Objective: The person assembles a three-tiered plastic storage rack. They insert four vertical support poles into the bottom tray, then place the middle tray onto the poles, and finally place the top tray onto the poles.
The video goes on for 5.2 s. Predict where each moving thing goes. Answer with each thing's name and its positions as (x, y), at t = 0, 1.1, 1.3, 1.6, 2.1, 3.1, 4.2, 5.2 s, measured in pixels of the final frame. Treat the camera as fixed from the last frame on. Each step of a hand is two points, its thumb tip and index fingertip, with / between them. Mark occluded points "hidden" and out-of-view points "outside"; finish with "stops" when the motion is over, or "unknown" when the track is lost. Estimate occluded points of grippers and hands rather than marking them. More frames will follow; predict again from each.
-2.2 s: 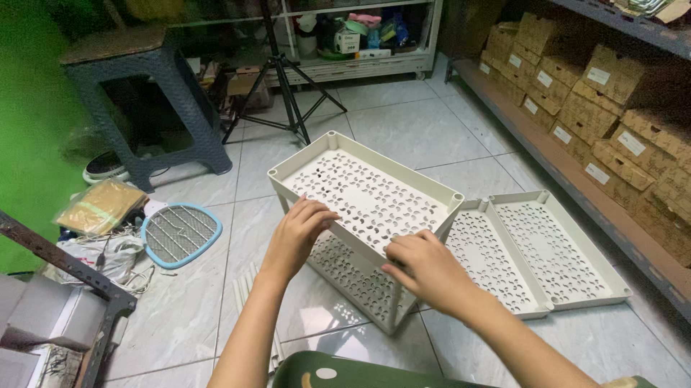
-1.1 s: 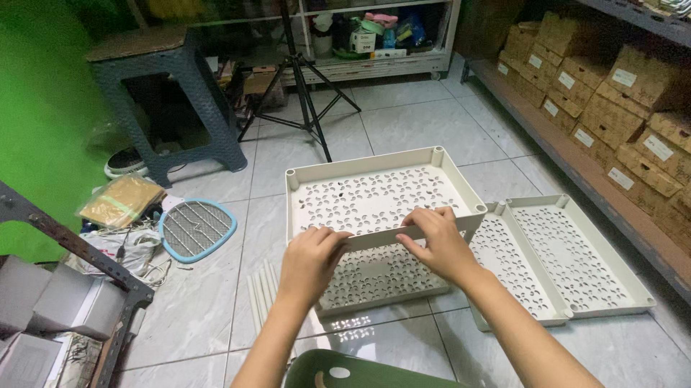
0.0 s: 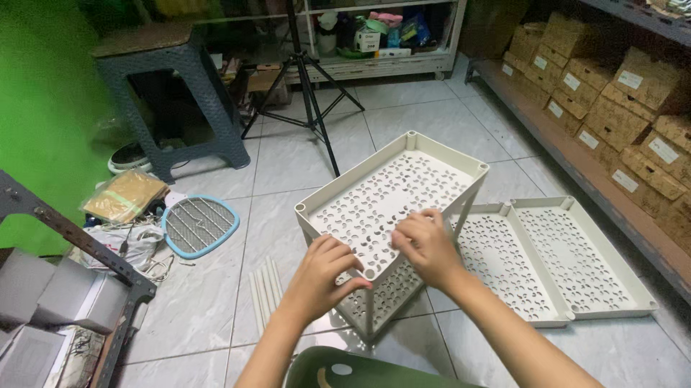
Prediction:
white two-tier plastic rack: (391, 210) (385, 199) (384, 201) (385, 204) (393, 202) (392, 201) (403, 203) (401, 207)
left hand: (371, 289)/(355, 270) (402, 281)/(396, 264) (401, 280)/(395, 261) (363, 263)/(352, 240) (376, 261)/(373, 249) (388, 269)/(388, 240) (406, 276)/(397, 258) (403, 278)/(393, 259)
right hand: (393, 234)/(397, 244) (377, 228)/(390, 239) (377, 226)/(389, 237) (377, 254)/(390, 257) (402, 274)/(404, 262) (430, 240)/(432, 238) (397, 248)/(401, 245) (395, 248)/(398, 252)

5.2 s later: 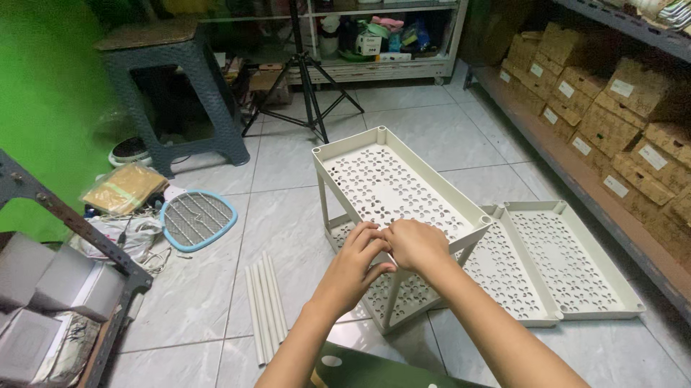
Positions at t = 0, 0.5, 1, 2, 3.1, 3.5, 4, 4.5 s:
white two-tier plastic rack: (395, 205) (395, 202) (391, 199) (370, 209) (370, 209) (378, 209) (399, 205) (400, 207)
left hand: (396, 271)/(387, 252) (398, 271)/(388, 252) (425, 273)/(424, 253) (501, 304)/(503, 285) (410, 327)/(406, 322) (438, 326)/(438, 304) (405, 280)/(398, 257) (417, 247)/(412, 233)
right hand: (389, 243)/(392, 247) (383, 228)/(390, 244) (409, 210)/(413, 219) (530, 271)/(538, 261) (456, 262)/(458, 251) (464, 258)/(470, 244) (420, 297)/(431, 276) (437, 279)/(449, 271)

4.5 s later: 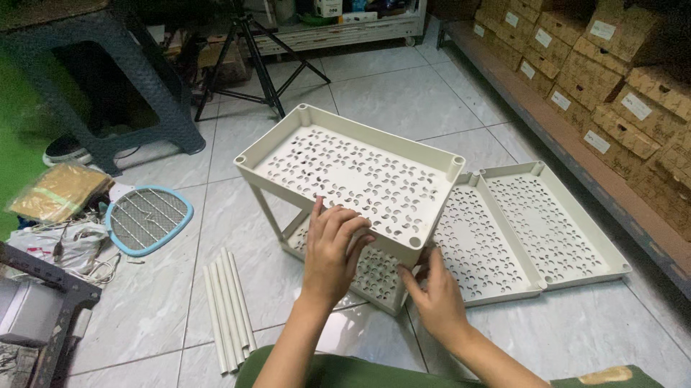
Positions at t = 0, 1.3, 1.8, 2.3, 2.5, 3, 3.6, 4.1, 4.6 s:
white plastic support pole: hidden hidden (256, 295) (247, 263) (254, 240) (385, 150) (474, 130) (460, 145) (453, 146)
left hand: (372, 238)/(365, 223) (251, 319)/(240, 297) (248, 326)/(238, 306) (248, 321)/(237, 298) (255, 304)/(246, 279) (365, 243)/(353, 202) (444, 239)/(432, 217) (440, 240)/(427, 220) (438, 238)/(425, 219)
right hand: (401, 269)/(414, 258) (261, 306)/(267, 289) (258, 309)/(270, 302) (257, 286)/(263, 280) (263, 273)/(266, 259) (376, 204)/(371, 179) (456, 183)/(452, 153) (445, 201)/(442, 174) (442, 199)/(432, 181)

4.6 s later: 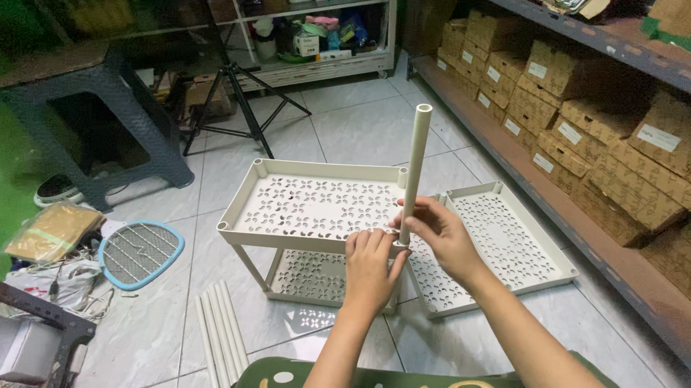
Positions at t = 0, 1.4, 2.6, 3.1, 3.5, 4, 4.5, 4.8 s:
white plastic support pole: (413, 175) (410, 176) (409, 178) (410, 174) (408, 179) (408, 184) (394, 192) (377, 199)
left hand: (408, 253)/(397, 238) (405, 253)/(393, 238) (406, 255)/(396, 242) (407, 255)/(397, 241) (405, 255)/(396, 239) (405, 261)/(393, 246) (395, 264)/(378, 250) (385, 271)/(373, 255)
right hand: (407, 220)/(399, 205) (416, 196)/(399, 206) (426, 188)/(407, 206) (429, 178)/(415, 209) (429, 188)/(409, 209) (417, 204)/(396, 208) (396, 250)/(393, 244) (381, 259)/(387, 254)

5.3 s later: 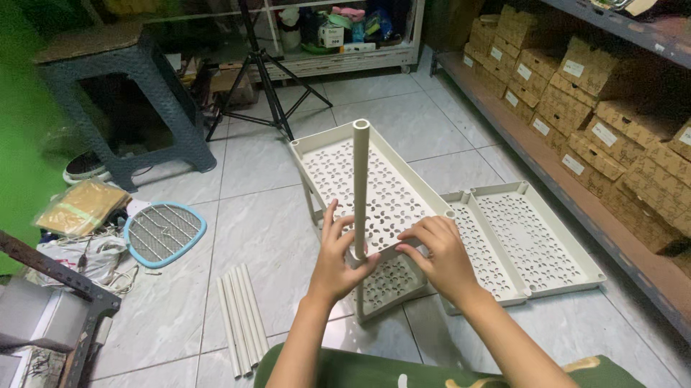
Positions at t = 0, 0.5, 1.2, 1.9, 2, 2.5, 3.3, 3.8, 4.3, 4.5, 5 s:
white plastic support pole: (361, 191) (319, 188) (317, 175) stops
white plastic support pole: hidden hidden (248, 305) (270, 301) (271, 301) (270, 280) (274, 241) (414, 190) (456, 157) (456, 153) (443, 159)
left hand: (376, 259)/(367, 241) (365, 259)/(350, 235) (245, 308)/(238, 290) (263, 315)/(256, 294) (265, 313)/(258, 294) (258, 309)/(253, 292) (292, 268)/(286, 243) (412, 251)/(406, 219) (434, 238)/(432, 224) (433, 235)/(430, 228) (433, 228)/(426, 226)
right hand: (399, 249)/(404, 238) (383, 257)/(385, 244) (274, 288)/(276, 276) (277, 307)/(279, 292) (279, 308)/(281, 292) (274, 285)/(278, 268) (287, 262)/(281, 236) (421, 224)/(414, 194) (448, 182)/(446, 158) (451, 180)/(449, 154) (444, 183)/(442, 159)

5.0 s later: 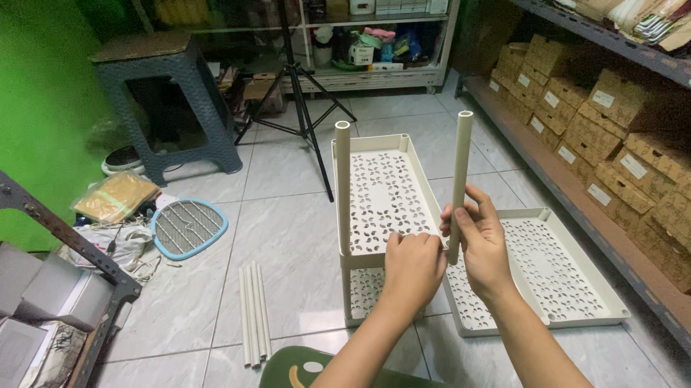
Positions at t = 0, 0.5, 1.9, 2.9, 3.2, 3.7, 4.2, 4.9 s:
white plastic support pole: (459, 188) (475, 180) (470, 195) (468, 197) (467, 193) (466, 197) (466, 192) (470, 197)
left hand: (445, 252)/(438, 250) (442, 263)/(431, 259) (438, 276)/(419, 268) (437, 279)/(416, 271) stops
right hand: (458, 210)/(457, 187) (468, 200)/(458, 189) (446, 213)/(453, 232) (450, 208)/(465, 223) (455, 190)/(450, 201) (487, 184)/(468, 215) (469, 192)/(454, 216) (479, 200)/(460, 226)

